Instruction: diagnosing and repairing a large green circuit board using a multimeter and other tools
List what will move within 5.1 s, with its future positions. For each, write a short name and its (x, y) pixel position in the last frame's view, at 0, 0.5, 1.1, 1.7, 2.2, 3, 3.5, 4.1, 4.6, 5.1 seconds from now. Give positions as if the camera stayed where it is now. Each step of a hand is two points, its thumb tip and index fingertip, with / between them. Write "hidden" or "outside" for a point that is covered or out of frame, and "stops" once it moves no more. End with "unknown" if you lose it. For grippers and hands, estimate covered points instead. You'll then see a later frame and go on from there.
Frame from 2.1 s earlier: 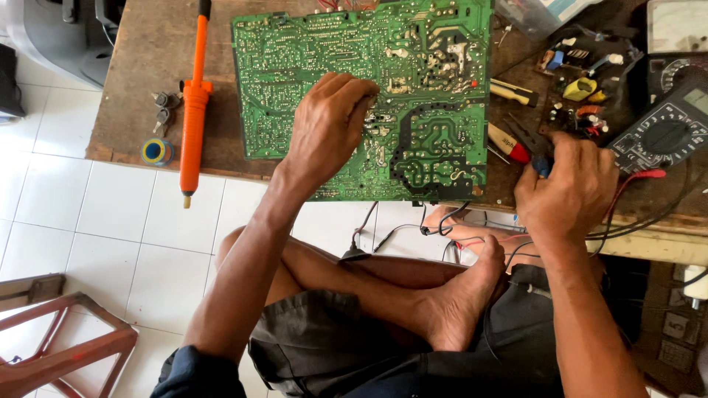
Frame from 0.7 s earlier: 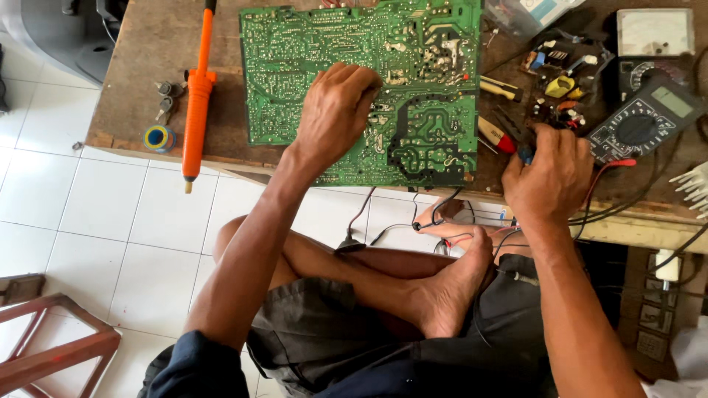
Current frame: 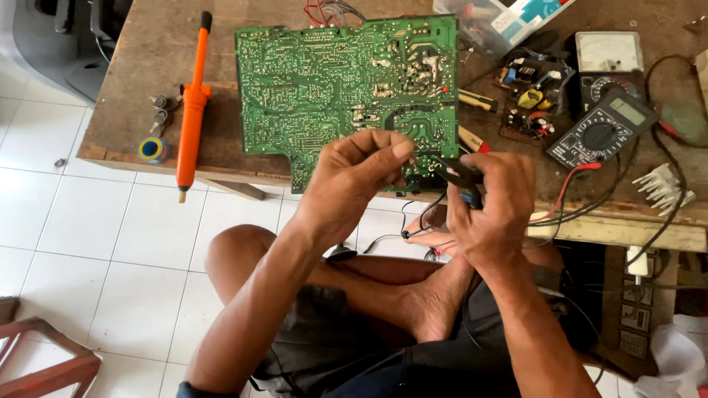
blue-handled long-nose pliers: (465, 179) (464, 180) (458, 187) (461, 188) (465, 194) (507, 158) stops
tiny electronic component with wire leads: (414, 156) (428, 163) (418, 166) (422, 170) (418, 170) hidden hidden hidden hidden hidden
left hand: (406, 148)/(408, 148) (422, 165)/(423, 169) (409, 154)/(413, 155) (415, 155)/(416, 159) (409, 157)/(410, 158) (356, 97)/(359, 96) (360, 98)/(361, 96) (364, 102)/(362, 102) (361, 102)/(361, 106) (349, 103)/(363, 106)
right hand: (457, 166)/(464, 159) (452, 159)/(463, 160) (445, 168)/(458, 168) (455, 161)/(465, 170) (457, 167)/(474, 169) (504, 169)/(518, 151) stops

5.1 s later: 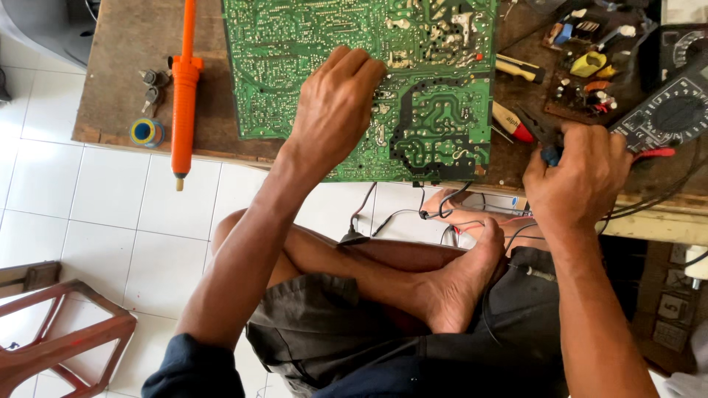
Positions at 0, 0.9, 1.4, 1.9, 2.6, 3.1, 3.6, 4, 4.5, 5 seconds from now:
blue-handled long-nose pliers: (548, 143) (548, 142) (548, 142) (549, 141) (556, 139) (502, 150) (404, 138) (400, 133) (396, 133) (417, 143)
right hand: (546, 153)/(564, 135) (546, 150)/(564, 134) (545, 153)/(565, 133) (548, 150)/(566, 133) (548, 141)/(570, 130) (508, 154)/(480, 124) (394, 145)/(376, 141) (389, 140)/(373, 135) (382, 139)/(375, 136) (409, 150)/(391, 149)

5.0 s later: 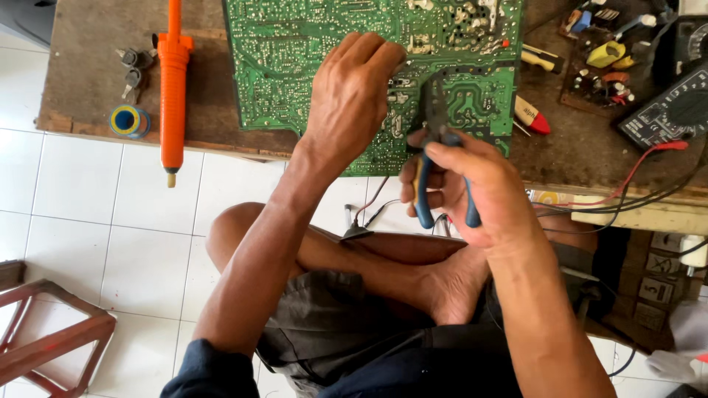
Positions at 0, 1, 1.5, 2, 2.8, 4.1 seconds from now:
blue-handled long-nose pliers: (439, 138) (474, 157) (471, 156) (473, 155) (623, 127) (536, 112)
left hand: (382, 61)/(393, 66) (372, 64)/(393, 71) (378, 65)/(393, 73) (384, 71)/(392, 82) (364, 99)/(367, 94) (394, 207)/(408, 205)
right hand: (432, 146)/(409, 144) (458, 168)/(442, 159) (455, 168)/(440, 160) (458, 166)/(444, 158) (590, 131)/(609, 121) (453, 83)/(406, 50)

